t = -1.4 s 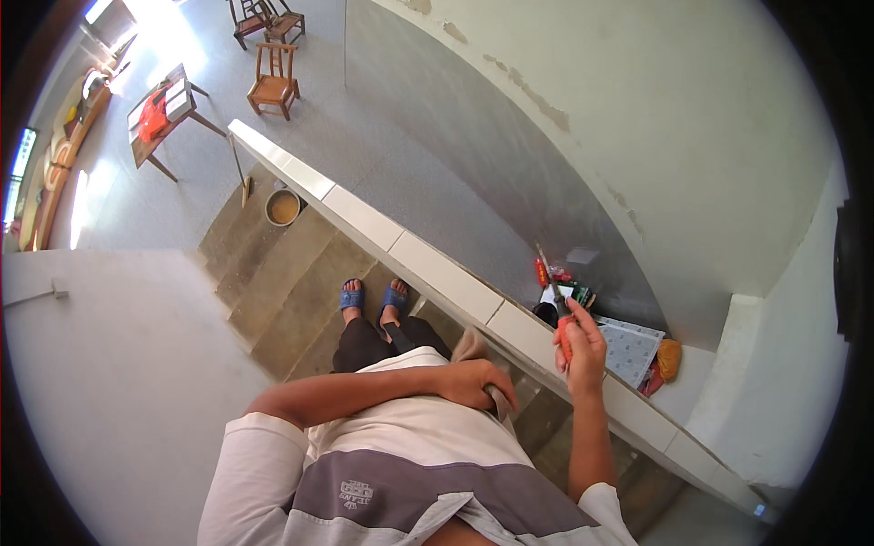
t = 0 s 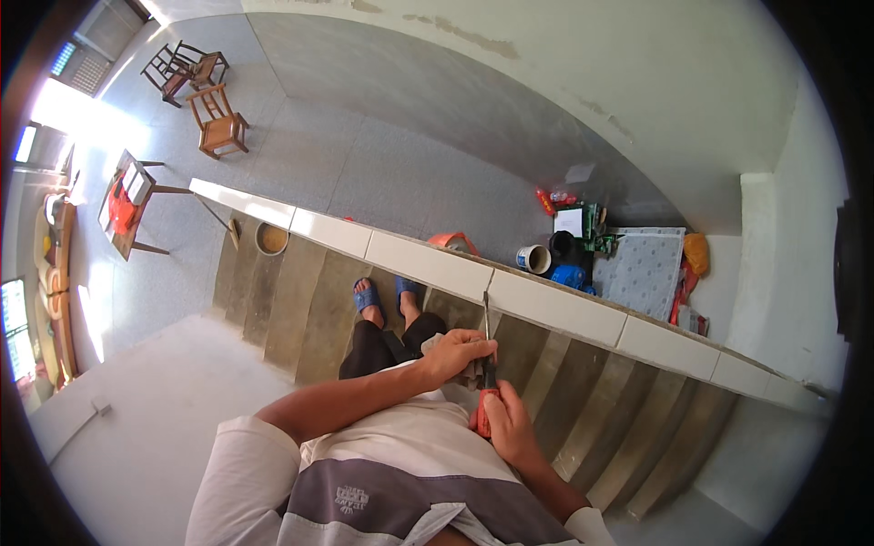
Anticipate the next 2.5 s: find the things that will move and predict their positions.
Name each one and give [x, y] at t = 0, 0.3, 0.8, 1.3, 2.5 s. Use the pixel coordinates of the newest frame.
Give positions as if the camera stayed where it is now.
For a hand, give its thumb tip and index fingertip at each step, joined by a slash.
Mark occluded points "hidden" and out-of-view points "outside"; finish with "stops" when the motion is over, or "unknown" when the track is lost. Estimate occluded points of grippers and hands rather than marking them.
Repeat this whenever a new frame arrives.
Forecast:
brown rag: [471, 374] [470, 374] [470, 364] [465, 372] [465, 357]
left hand: [493, 342]/[491, 359] [493, 341]/[490, 359] [493, 331]/[493, 350] [491, 334]/[493, 354] [490, 319]/[493, 340]
right hand: [490, 394]/[482, 395] [487, 393]/[479, 394] [487, 387]/[478, 387] [484, 389]/[477, 389] [483, 371]/[474, 372]

